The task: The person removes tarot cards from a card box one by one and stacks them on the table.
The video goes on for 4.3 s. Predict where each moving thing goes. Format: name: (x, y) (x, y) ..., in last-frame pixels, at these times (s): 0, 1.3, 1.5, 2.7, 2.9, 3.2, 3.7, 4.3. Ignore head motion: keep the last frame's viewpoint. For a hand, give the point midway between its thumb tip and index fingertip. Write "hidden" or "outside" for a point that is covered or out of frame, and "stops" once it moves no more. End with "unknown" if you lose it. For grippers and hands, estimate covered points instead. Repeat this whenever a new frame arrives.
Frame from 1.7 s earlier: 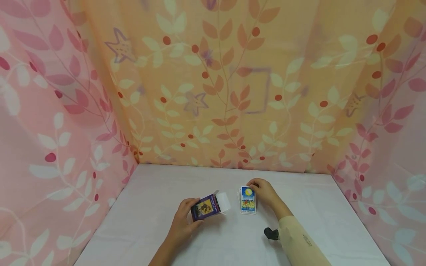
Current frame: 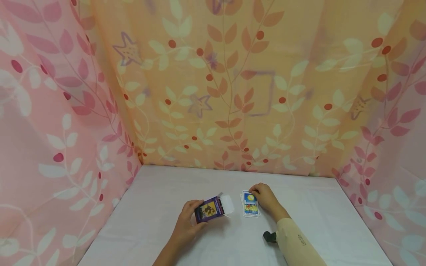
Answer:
right hand: (251, 194) (252, 193) (250, 193) (241, 202) (239, 203) (235, 206) (231, 209) (226, 213)

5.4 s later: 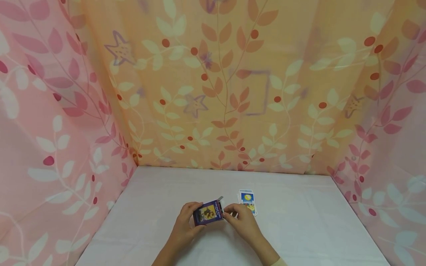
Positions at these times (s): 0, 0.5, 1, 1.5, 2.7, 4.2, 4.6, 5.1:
dark striped tarot card: hidden (221, 208) (223, 206) (224, 204) (232, 201) (246, 195) (248, 196) (248, 199)
right hand: (222, 214) (225, 213) (229, 209) (233, 205) (245, 198) (253, 183) (253, 183) (251, 186)

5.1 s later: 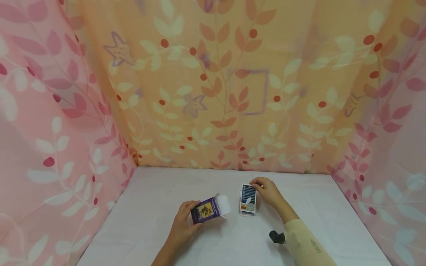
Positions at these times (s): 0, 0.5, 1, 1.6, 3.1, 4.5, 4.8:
right hand: (251, 185) (250, 188) (250, 190) (249, 191) (247, 193) (239, 201) (234, 203)

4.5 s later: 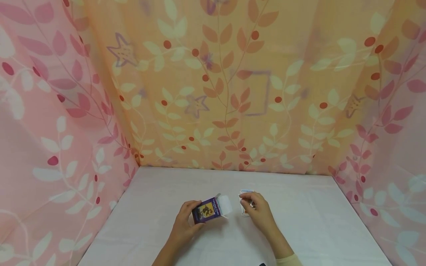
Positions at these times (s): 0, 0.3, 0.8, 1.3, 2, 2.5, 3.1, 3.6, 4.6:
right hand: (240, 201) (235, 203) (228, 208) (224, 211) (222, 212) (223, 213) (226, 211) (231, 207) (242, 200)

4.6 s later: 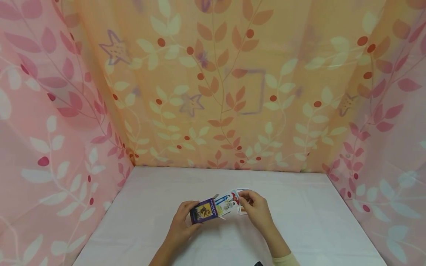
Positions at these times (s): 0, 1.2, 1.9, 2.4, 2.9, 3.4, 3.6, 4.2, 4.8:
white tarot card with two figures: (227, 203) (236, 198) (245, 193) (246, 194) (246, 196) (247, 199) stops
right hand: (238, 199) (246, 190) (251, 182) (250, 182) (249, 183) (248, 186) (247, 187) (246, 189) (245, 191)

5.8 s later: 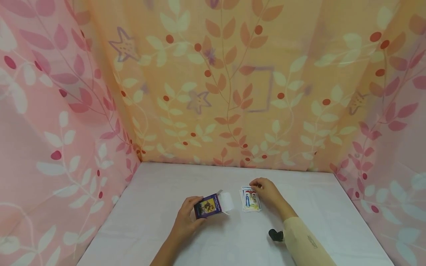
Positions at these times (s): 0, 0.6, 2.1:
right hand: (251, 187) (253, 194) (273, 204)

